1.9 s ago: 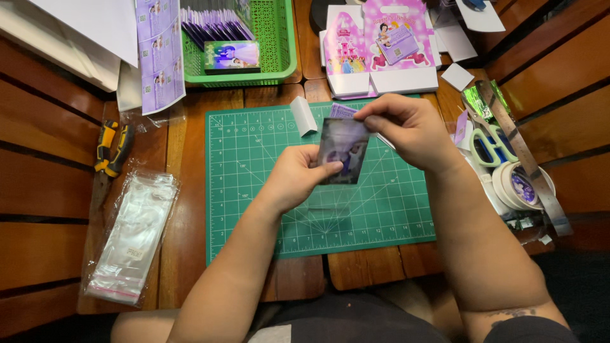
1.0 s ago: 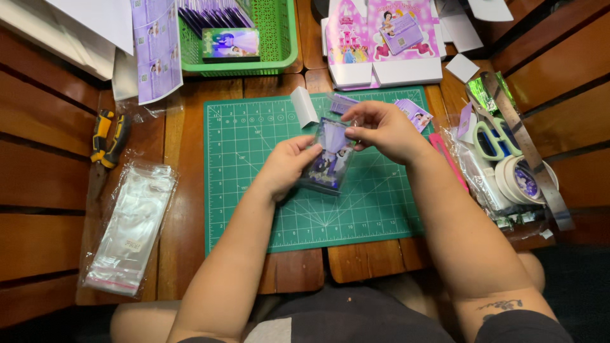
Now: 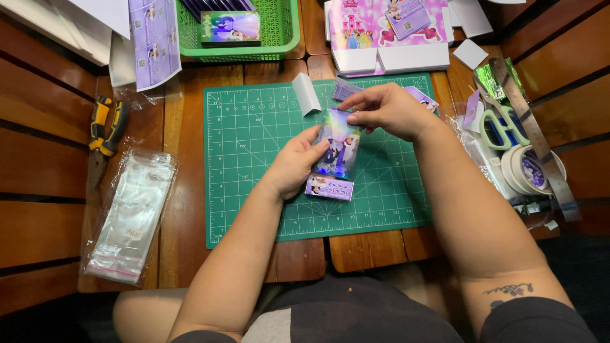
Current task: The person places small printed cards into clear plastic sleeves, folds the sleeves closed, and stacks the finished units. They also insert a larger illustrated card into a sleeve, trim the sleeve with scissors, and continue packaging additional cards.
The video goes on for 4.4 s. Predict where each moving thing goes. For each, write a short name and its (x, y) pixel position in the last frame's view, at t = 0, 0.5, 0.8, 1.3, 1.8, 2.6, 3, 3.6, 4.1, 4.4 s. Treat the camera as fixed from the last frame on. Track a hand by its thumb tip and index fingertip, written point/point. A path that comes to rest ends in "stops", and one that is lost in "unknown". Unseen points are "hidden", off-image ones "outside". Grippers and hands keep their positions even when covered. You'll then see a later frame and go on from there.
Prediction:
holographic card in clear sleeve with purple header: (336, 152) (337, 154) (338, 147) (338, 146) (340, 144) (340, 143) (344, 143) (343, 150) (324, 147) (319, 141)
left hand: (330, 141)/(336, 125) (326, 138)/(336, 126) (333, 152)/(336, 132) (339, 177)/(337, 143) (336, 172)/(334, 153) (333, 173)/(333, 150) (339, 175)/(341, 151) (294, 123)/(332, 137) (318, 150)/(314, 131) (307, 136)/(304, 124)
right hand: (348, 123)/(343, 106) (350, 127)/(342, 109) (351, 119)/(345, 100) (352, 118)/(348, 102) (355, 117)/(357, 105) (355, 116)/(358, 104) (373, 101)/(342, 74) (345, 129)/(349, 116) (338, 159)/(336, 141) (331, 167)/(331, 143)

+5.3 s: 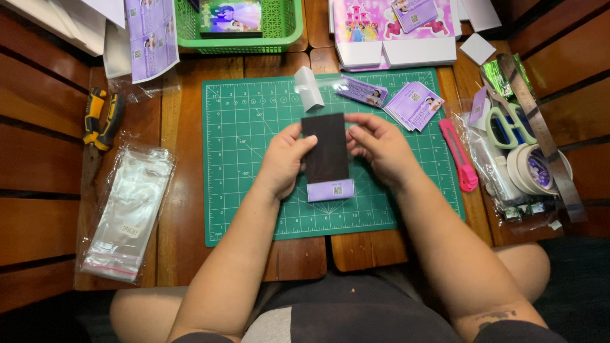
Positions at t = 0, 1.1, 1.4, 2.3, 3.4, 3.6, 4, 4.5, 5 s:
holographic card in clear sleeve with purple header: (326, 154) (339, 142) (342, 141) (340, 138) (330, 167) stops
thin adhesive backing strip: hidden hidden hidden hidden hidden hidden (311, 109) (315, 108) (310, 92)
left hand: (319, 137)/(321, 124) (342, 176)/(338, 152) (344, 175)/(341, 152) (337, 169)/(334, 145) (318, 126)/(320, 113) (314, 121)/(320, 113) (317, 119)/(322, 111) (314, 120)/(321, 114) (314, 123)/(323, 114)
right hand: (350, 128)/(345, 117) (358, 108)/(359, 97) (360, 107)/(361, 96) (362, 100)/(366, 95) (321, 114)/(320, 105) (317, 110)/(317, 109) (316, 106)/(322, 109) (320, 101)/(326, 101) (309, 77)/(305, 76)

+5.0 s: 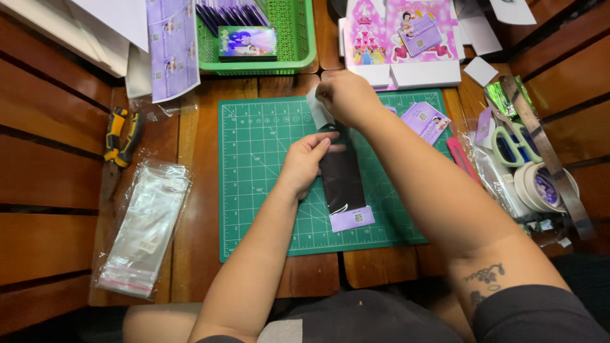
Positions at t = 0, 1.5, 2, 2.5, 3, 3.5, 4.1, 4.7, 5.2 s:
holographic card in clear sleeve with purple header: (343, 181) (339, 170) (340, 168) (337, 166) (343, 173) (348, 178) (348, 185) stops
thin adhesive backing strip: (322, 111) (341, 108) stops
left hand: (328, 141)/(337, 132) (330, 153)/(323, 131) (332, 146)/(332, 137) (330, 142)/(331, 135) (339, 149)/(339, 139) (336, 144)/(339, 133) (330, 147)/(339, 139) (323, 150)/(332, 149) (341, 158)/(329, 156)
right hand: (323, 97)/(318, 95) (353, 197)/(355, 195) (344, 201)/(352, 201) (343, 195)/(345, 195) (364, 151)/(360, 144) (358, 139)/(358, 133) (366, 150)/(362, 139) (372, 153)/(364, 148) (372, 153)/(362, 151)

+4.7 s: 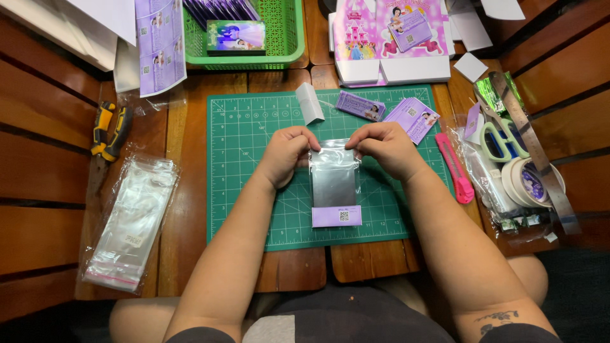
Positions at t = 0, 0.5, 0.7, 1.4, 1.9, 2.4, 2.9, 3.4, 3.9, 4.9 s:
holographic card in clear sleeve with purple header: (335, 184) (335, 184) (335, 184) (337, 175) (334, 171) (338, 166) (346, 158) (321, 146) (324, 152) (326, 159)
pale green scissors: (499, 133) (499, 133) (499, 133) (499, 133) (499, 133) (499, 133) (499, 133) (499, 133) (499, 121) (560, 143)
left hand: (310, 146)/(320, 144) (328, 153)/(316, 151) (328, 158)/(315, 151) (321, 159)/(324, 147) (333, 155)/(328, 133) (326, 150)/(318, 121) (316, 159)/(322, 110) (328, 149)/(327, 138) (323, 133)/(325, 128) (316, 142)/(288, 117)
right hand: (359, 149)/(351, 144) (359, 149)/(349, 146) (359, 149)/(350, 147) (349, 152)/(350, 141) (346, 156)/(346, 129) (354, 157)/(351, 134) (352, 144)/(352, 130) (489, 140)/(495, 129) (499, 142)/(507, 119) (573, 142)/(566, 130)

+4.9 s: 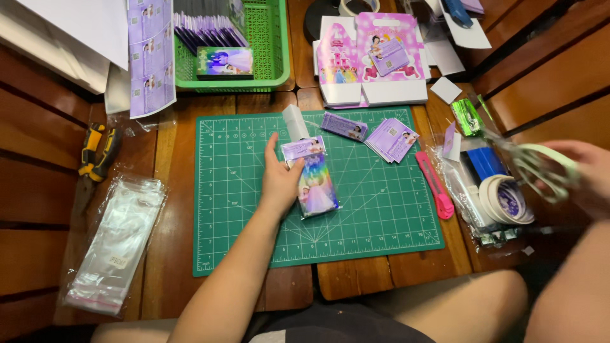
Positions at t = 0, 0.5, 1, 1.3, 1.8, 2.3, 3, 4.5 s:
holographic card in clear sleeve with purple header: (312, 176) (287, 163) (291, 162) (294, 161) (299, 164) (299, 164) (278, 156) (295, 155)
pale green scissors: (527, 160) (408, 205) (368, 202) (366, 203) (360, 207) (358, 205) (365, 204) (355, 203)
left hand: (302, 161)/(275, 136) (286, 149)/(281, 137) (293, 149)/(285, 134) (297, 150)/(289, 133) (305, 154)/(299, 136) (304, 153)/(298, 136) (280, 144)/(272, 126) (294, 148)/(280, 126)
right hand: (541, 159)/(534, 148) (408, 234)/(409, 190) (373, 223)/(369, 189) (372, 220)/(365, 189) (370, 220)/(357, 193) (368, 218)/(357, 193) (377, 223)/(363, 192) (324, 190)/(333, 193)

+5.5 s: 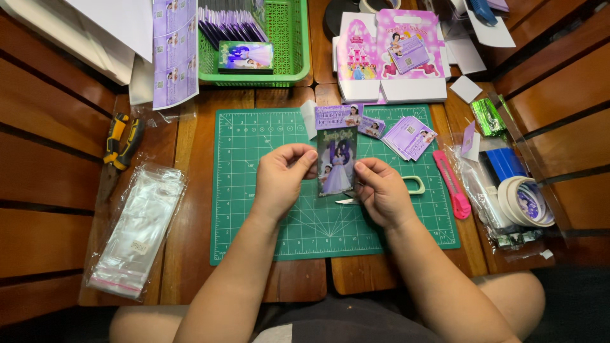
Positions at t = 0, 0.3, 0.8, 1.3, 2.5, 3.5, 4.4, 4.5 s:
holographic card in clear sleeve with purple header: (336, 151) (334, 151) (331, 153) (325, 167) (338, 161) (354, 140) (340, 164) (338, 169)
left hand: (314, 152)/(316, 150) (310, 149)/(311, 150) (306, 149)/(310, 152) (325, 145)/(323, 150) (337, 194)/(328, 176) (323, 166)/(316, 164) (304, 162)/(296, 141) (302, 163)/(291, 139)
right hand: (355, 163)/(353, 162) (352, 166)/(352, 167) (350, 167)/(350, 169) (340, 155)/(338, 147) (346, 163)/(350, 126) (377, 143)/(388, 127) (379, 177)/(360, 162) (389, 152)/(368, 155)

